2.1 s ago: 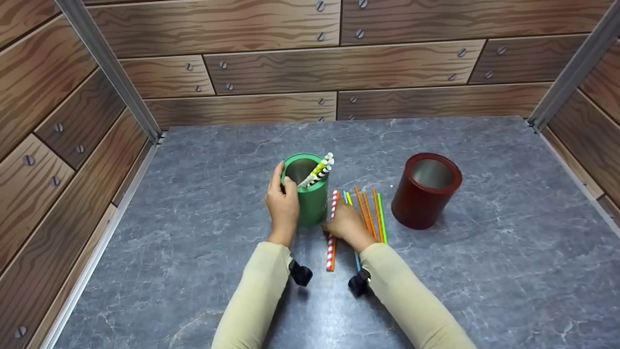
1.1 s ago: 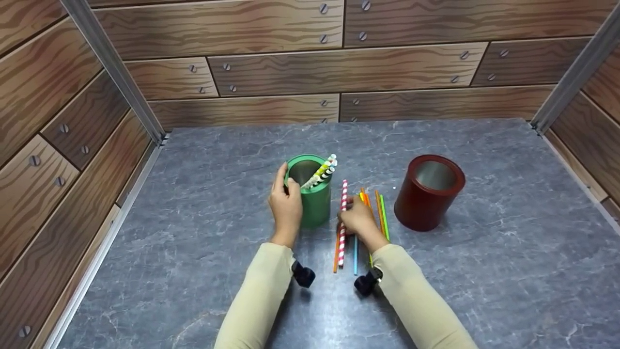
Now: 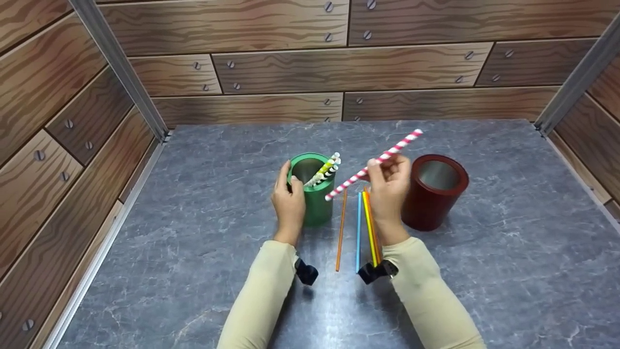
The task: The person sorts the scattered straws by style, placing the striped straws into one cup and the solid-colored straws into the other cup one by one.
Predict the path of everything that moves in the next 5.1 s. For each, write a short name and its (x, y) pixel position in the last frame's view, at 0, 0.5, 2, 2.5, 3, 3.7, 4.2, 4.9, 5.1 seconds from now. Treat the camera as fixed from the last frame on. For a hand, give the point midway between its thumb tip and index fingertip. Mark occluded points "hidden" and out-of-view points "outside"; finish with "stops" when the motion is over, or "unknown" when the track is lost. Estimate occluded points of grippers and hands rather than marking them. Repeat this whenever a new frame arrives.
red and white striped straw: (374, 165) (350, 169) (322, 178) stops
left hand: (300, 174) (300, 174) (301, 173) (301, 173) (300, 174) (303, 175) (296, 165) (358, 201) (358, 213)
right hand: (383, 165) (358, 173) (331, 181) (328, 184) (349, 180) (396, 175) (432, 167) (466, 166) (469, 169)

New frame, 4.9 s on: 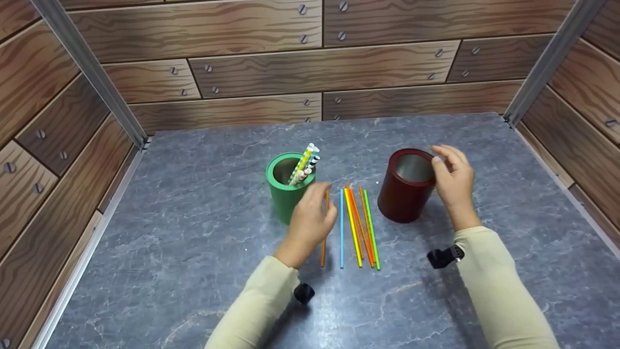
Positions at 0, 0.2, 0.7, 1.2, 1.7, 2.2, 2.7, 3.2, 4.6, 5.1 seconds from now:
orange straw: (325, 228) (325, 228) (325, 228) (326, 228) (328, 229) (328, 229) (334, 230) (350, 213) (373, 154) (391, 163)
left hand: (338, 196) (340, 209) (339, 216) (339, 213) (339, 216) (340, 220) (345, 216) (358, 200) (374, 152) (393, 161)

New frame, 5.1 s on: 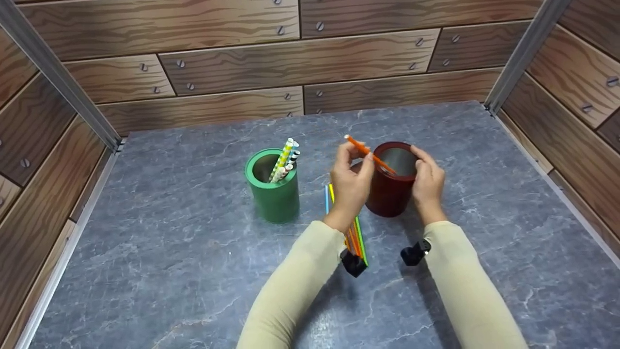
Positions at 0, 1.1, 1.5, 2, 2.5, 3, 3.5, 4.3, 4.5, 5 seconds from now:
orange straw: (374, 158) (388, 167) stops
blue straw: (327, 206) (327, 206) (327, 206) (327, 206) (327, 206) (327, 206) (327, 226) (323, 228) (325, 229) (329, 229)
left hand: (376, 155) (392, 167) (379, 167) (354, 170) (341, 188) (334, 200) (334, 201) (337, 206) stops

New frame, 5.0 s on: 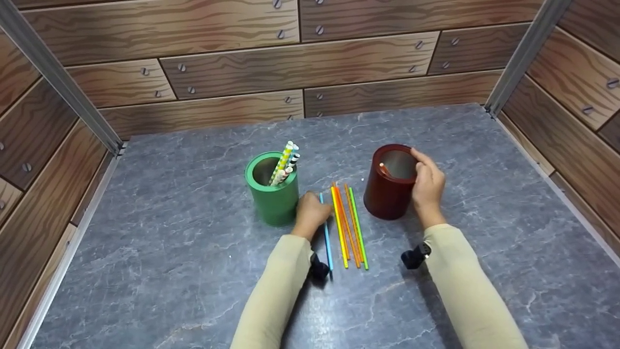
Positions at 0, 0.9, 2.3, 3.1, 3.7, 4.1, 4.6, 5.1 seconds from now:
blue straw: (326, 232) (340, 216) (340, 155) (356, 154) (371, 160) (375, 162) (383, 167) (383, 167)
left hand: (334, 212) (336, 190) (328, 149) (344, 150) (363, 156) (374, 160) (375, 163) (365, 170)

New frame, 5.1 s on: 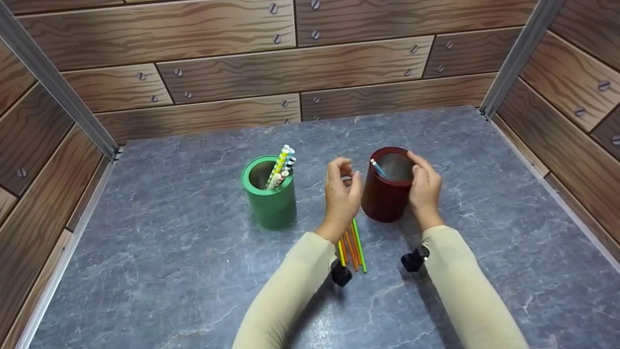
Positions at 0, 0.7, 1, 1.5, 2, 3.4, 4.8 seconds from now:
yellow straw: (340, 240) (340, 240) (340, 240) (336, 231) (333, 232) (332, 234) (344, 216)
left hand: (362, 173) (340, 199) (336, 207) (338, 211) (341, 213) (337, 210) (336, 197)

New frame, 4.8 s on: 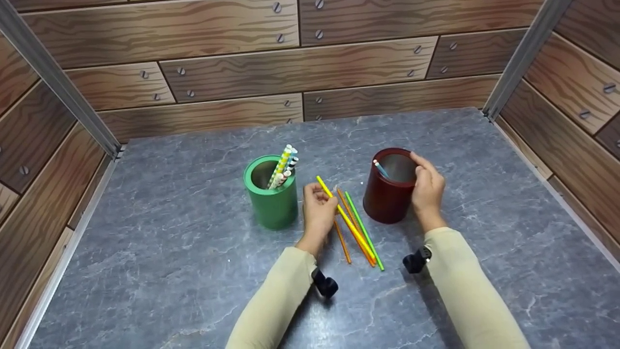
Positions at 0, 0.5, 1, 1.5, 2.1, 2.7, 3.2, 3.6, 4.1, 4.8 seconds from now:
yellow straw: (346, 217) (344, 188) (352, 168) (360, 168) (374, 170) (377, 170) stops
left hand: (338, 197) (334, 180) (338, 163) (352, 167) (370, 169) (374, 169) (376, 173) (372, 176) (353, 177) (335, 195)

